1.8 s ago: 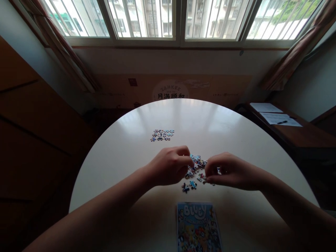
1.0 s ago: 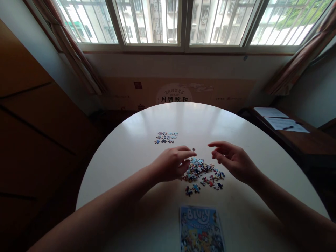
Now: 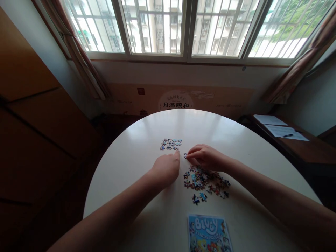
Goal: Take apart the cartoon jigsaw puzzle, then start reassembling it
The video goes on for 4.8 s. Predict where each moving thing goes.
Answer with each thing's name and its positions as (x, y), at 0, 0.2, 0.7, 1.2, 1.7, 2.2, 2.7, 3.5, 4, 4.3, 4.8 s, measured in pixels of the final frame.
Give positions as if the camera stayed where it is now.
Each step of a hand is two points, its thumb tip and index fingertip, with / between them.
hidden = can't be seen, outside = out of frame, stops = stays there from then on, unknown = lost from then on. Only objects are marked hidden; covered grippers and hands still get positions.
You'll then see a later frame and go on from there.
pale blue and purple jigsaw piece: (186, 155) (185, 154) (184, 151) (182, 149) stops
left hand: (174, 165)/(178, 153) (173, 162)/(177, 149) (171, 160)/(175, 148) (171, 160)/(176, 149) (171, 159)/(176, 148) (180, 158)/(184, 153) (188, 167)/(195, 166) (187, 163)/(197, 167) (190, 166)/(198, 167) (191, 166)/(198, 166) (194, 166)/(198, 166)
right hand: (195, 159)/(186, 162) (192, 156)/(185, 157) (188, 154)/(183, 155) (190, 151)/(181, 150) (191, 150)/(181, 149) (199, 145)/(191, 144) (204, 153)/(198, 151) (207, 159)/(203, 165) (205, 162)/(200, 167) (204, 164)/(199, 167) (204, 166)/(204, 174)

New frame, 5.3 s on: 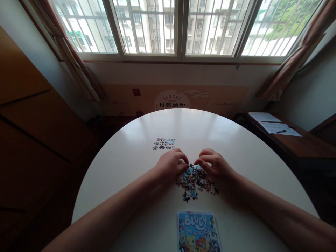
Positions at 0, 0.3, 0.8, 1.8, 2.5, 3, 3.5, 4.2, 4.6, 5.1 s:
blue-green jigsaw piece: (188, 166) (182, 150) (149, 151) (152, 155) (154, 155) stops
left hand: (187, 165)/(188, 166) (180, 153)/(179, 153) (149, 150)/(151, 150) (150, 159)/(150, 158) (153, 155)/(154, 155) (151, 156)/(152, 156) (152, 156)/(152, 156) (151, 155)/(150, 155) (175, 170)/(180, 172) (179, 174)/(187, 180)
right hand: (197, 162)/(196, 167) (205, 154)/(201, 160) (205, 155)/(203, 162) (205, 156)/(203, 163) (205, 156)/(203, 163) (205, 156)/(203, 163) (205, 156)/(203, 163) (205, 157)/(202, 164) (198, 181)/(190, 176) (199, 180)/(191, 176)

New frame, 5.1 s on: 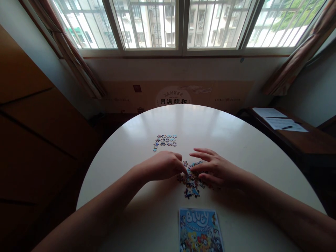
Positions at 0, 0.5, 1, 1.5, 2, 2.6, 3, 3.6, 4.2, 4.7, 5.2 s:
light blue jigsaw piece: (187, 172) (186, 168) (187, 167) (176, 154) (162, 155) (162, 155) (161, 151) stops
left hand: (180, 171)/(187, 177) (182, 168)/(188, 168) (185, 170)/(189, 170) (174, 155)/(173, 156) (161, 154)/(164, 156) (159, 158)/(163, 156) (159, 152)/(162, 152) (160, 152)/(163, 151) (162, 150)/(162, 148) (178, 163)/(184, 162) (182, 168)/(186, 167)
right hand: (200, 177)/(192, 172) (200, 174)/(191, 171) (205, 158)/(200, 160) (207, 157)/(202, 161) (207, 158)/(202, 161) (206, 158)/(203, 162) (206, 159)/(202, 162) (206, 159)/(202, 162) (203, 161)/(197, 163) (203, 168)/(196, 169) (201, 162)/(193, 161)

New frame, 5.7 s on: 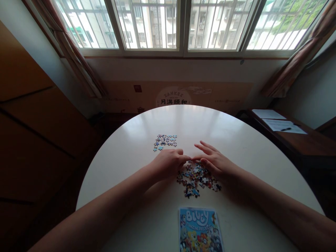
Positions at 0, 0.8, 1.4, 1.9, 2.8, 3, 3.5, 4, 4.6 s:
turquoise patterned jigsaw piece: (189, 160) (166, 157) (166, 157) (166, 157) (168, 152) (168, 151) (168, 150) (168, 150) hidden
left hand: (184, 162)/(190, 162) (159, 147)/(162, 146) (160, 150)/(163, 148) (162, 149)/(163, 149) (167, 152)/(170, 152) (168, 150)/(170, 150) (168, 150)/(169, 150) (168, 150)/(168, 149) (173, 144)/(173, 143)
right hand: (200, 162)/(192, 160) (205, 159)/(197, 158) (204, 159)/(197, 159) (203, 161)/(196, 160) (203, 161)/(196, 161) (203, 161)/(197, 161) (203, 161)/(197, 161) (203, 167)/(198, 165) (199, 172)/(196, 169)

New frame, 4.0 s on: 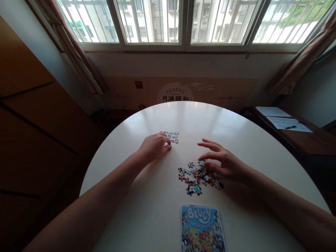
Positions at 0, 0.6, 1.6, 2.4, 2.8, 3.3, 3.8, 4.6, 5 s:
white and blue multicolored jigsaw piece: hidden (198, 167) (197, 158) (181, 153) (181, 154) (175, 149) stops
left hand: (169, 147)/(170, 146) (174, 141)/(175, 140) (194, 158)/(197, 160) (160, 140)/(164, 141) (162, 145)/(167, 144) (160, 145)/(164, 147) (160, 147)/(164, 147) (161, 147)/(164, 147) (162, 145)/(166, 144)
right hand: (205, 164)/(200, 162) (201, 169)/(198, 166) (199, 160)/(199, 161) (203, 158)/(198, 157) (186, 155)/(180, 155) (178, 150)/(174, 152) (177, 149)/(172, 150) (172, 149)/(169, 146) (178, 143)/(174, 143)

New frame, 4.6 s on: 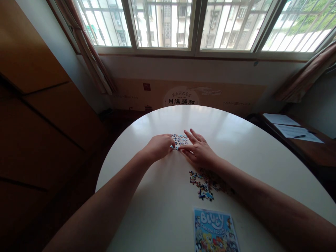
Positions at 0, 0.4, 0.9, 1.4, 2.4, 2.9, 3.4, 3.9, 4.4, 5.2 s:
left hand: (172, 149)/(175, 149) (173, 147)/(176, 146) (178, 149)/(179, 150) (175, 148)/(177, 149) (169, 146)/(172, 144) (171, 149)/(174, 148) (172, 148)/(175, 147) (190, 162)/(191, 166) (190, 168)/(189, 168) (204, 171)/(204, 171)
right hand: (183, 152)/(180, 148) (189, 146)/(185, 145) (188, 151)/(184, 151) (188, 151)/(184, 150) (187, 152)/(182, 147) (183, 155)/(178, 150) (187, 147)/(181, 141) (210, 168)/(204, 164) (209, 179)/(207, 176) (222, 180)/(216, 177)

